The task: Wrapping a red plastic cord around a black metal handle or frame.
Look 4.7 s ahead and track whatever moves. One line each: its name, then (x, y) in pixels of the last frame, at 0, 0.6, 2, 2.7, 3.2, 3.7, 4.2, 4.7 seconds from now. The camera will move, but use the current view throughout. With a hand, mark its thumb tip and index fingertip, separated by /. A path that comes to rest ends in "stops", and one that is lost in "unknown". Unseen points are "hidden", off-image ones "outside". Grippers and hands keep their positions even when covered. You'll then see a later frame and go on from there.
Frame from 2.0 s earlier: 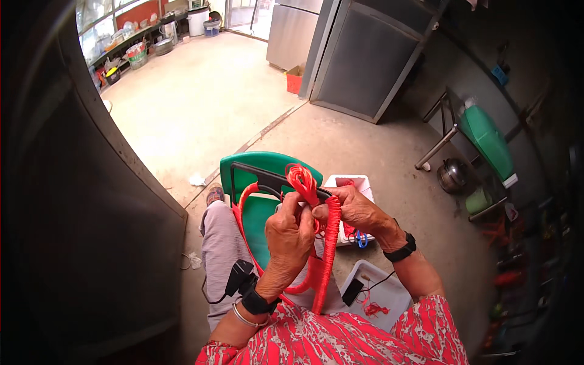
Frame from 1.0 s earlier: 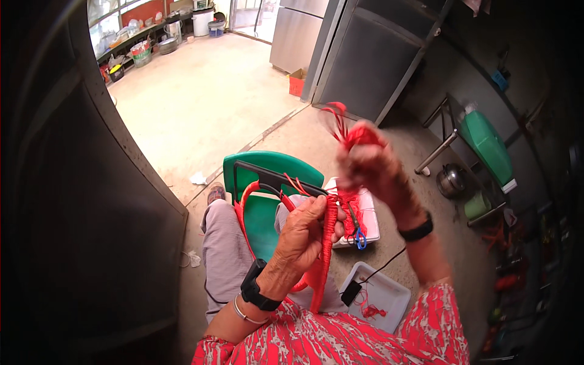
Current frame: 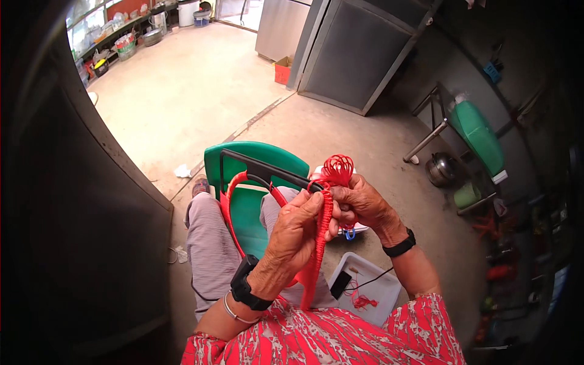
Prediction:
bundle of red plastic cord: (339, 173) (344, 169) (365, 128) (296, 197) (274, 167) (468, 94) (460, 149) (324, 162)
left hand: (314, 192)/(329, 194) (308, 199)/(322, 196) (278, 167)/(286, 177) (289, 198)/(287, 206) (264, 167)/(262, 173) (280, 184)/(296, 192) (311, 189)/(325, 194) (303, 188)/(324, 193)
right hand: (331, 187)/(324, 191) (336, 181)/(334, 187) (372, 141)/(368, 135) (291, 211)/(306, 189) (292, 185)/(283, 161) (475, 96)/(472, 103) (454, 149)/(454, 153) (324, 180)/(317, 186)

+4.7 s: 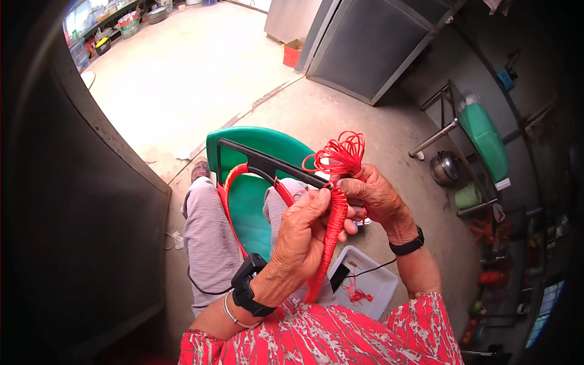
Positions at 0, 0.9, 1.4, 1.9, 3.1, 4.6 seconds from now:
bundle of red plastic cord: (343, 160) (370, 162) (362, 164) (384, 180) (374, 218) (355, 171)
right hand: (342, 180)/(332, 185) (374, 177)/(389, 199) (367, 176)/(365, 191) (369, 198)/(355, 182) (337, 232)/(341, 214) (354, 193)/(349, 198)

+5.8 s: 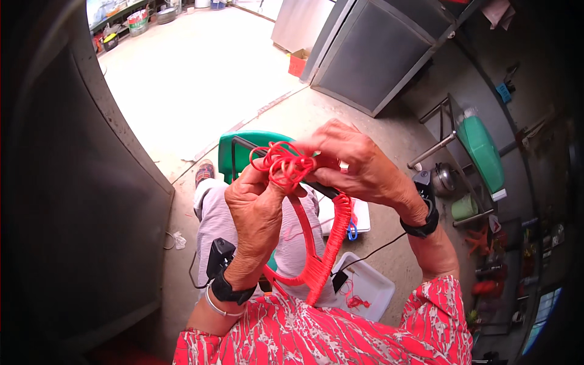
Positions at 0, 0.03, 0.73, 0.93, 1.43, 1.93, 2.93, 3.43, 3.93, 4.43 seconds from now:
bundle of red plastic cord: (288, 165) (292, 167) (310, 183) (336, 174) (543, 135) (429, 176) (347, 157) (349, 106) (346, 110) (309, 148)
left hand: (289, 168)/(293, 163) (288, 172)/(291, 167) (316, 214)/(321, 204) (323, 215)/(326, 202) (342, 197)/(354, 197) (350, 197)/(359, 198) (359, 201)/(364, 203) (339, 190)/(357, 201) (315, 186)/(318, 187) (312, 155)/(324, 159)
right hand: (313, 179)/(303, 150) (315, 179)/(307, 148) (333, 195)/(320, 188) (353, 177)/(347, 172) (541, 148)/(545, 148) (444, 168)/(429, 157) (364, 181)/(353, 160) (358, 115)/(354, 116) (355, 113)/(340, 111) (326, 164)/(320, 155)

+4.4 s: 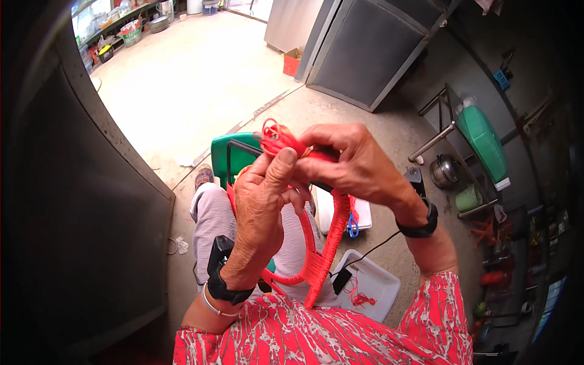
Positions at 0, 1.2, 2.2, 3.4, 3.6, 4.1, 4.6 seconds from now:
bundle of red plastic cord: (285, 146) (338, 120) (336, 192) (319, 137) (421, 82) (436, 159) (334, 172)
left hand: (286, 153)/(302, 156) (315, 105)/(328, 110) (310, 187)/(314, 180) (309, 139)/(310, 119) (300, 127)/(302, 113) (322, 167)/(324, 161) (320, 185)/(321, 174)
right hand: (302, 161)/(298, 153) (350, 124)/(341, 102) (342, 196)/(333, 190) (340, 139)/(326, 130) (427, 86)/(423, 91) (435, 154)/(437, 162) (340, 181)/(340, 197)

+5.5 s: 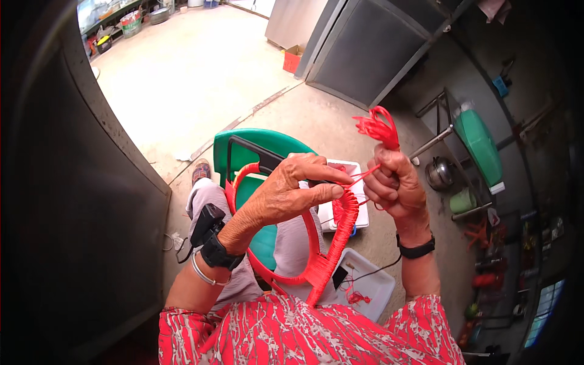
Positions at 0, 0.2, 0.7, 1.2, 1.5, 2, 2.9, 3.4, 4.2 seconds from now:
bundle of red plastic cord: (381, 132) (377, 124) (371, 124) (334, 143) (337, 141) (317, 168) (364, 154) (374, 144) (417, 172)
black metal frame partly wrapped in red: (292, 213) (292, 214) (293, 219) (297, 212) (297, 212) (298, 212) (297, 220) (289, 228) (300, 231)
left hand: (342, 197)/(340, 186) (349, 194)/(344, 190) (345, 189)/(345, 181) (309, 138)/(305, 115) (317, 146)/(315, 139) (320, 191)/(316, 186) (341, 192)/(344, 195) (331, 178)/(351, 189) (330, 180)/(352, 192)
right hand: (383, 150)/(395, 172) (380, 145)/(391, 165) (375, 142)/(387, 162) (346, 146)/(350, 137) (336, 152)/(334, 134) (329, 198)/(323, 187) (373, 164)/(382, 154) (372, 170)/(365, 142) (427, 165)/(417, 165)

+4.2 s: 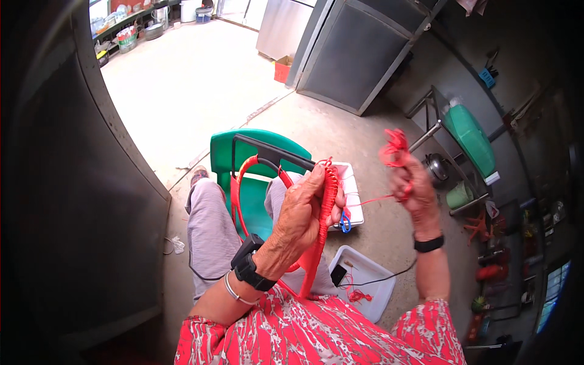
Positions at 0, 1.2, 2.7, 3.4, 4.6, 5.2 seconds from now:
bundle of red plastic cord: (398, 157) (357, 109) (418, 184) (415, 173) (369, 250) (318, 232)
black metal frame partly wrapped in red: (284, 203) (283, 190) (317, 205) stops
left hand: (313, 165)/(334, 176) (340, 178)/(345, 185) (340, 242)/(345, 252) (338, 241)/(338, 241) (307, 228)/(307, 237) (314, 242)/(308, 243)
right hand: (406, 149)/(397, 150) (358, 131)/(349, 110) (425, 200)/(413, 160) (426, 206)/(405, 159) (375, 261)/(375, 252) (346, 236)/(341, 222)

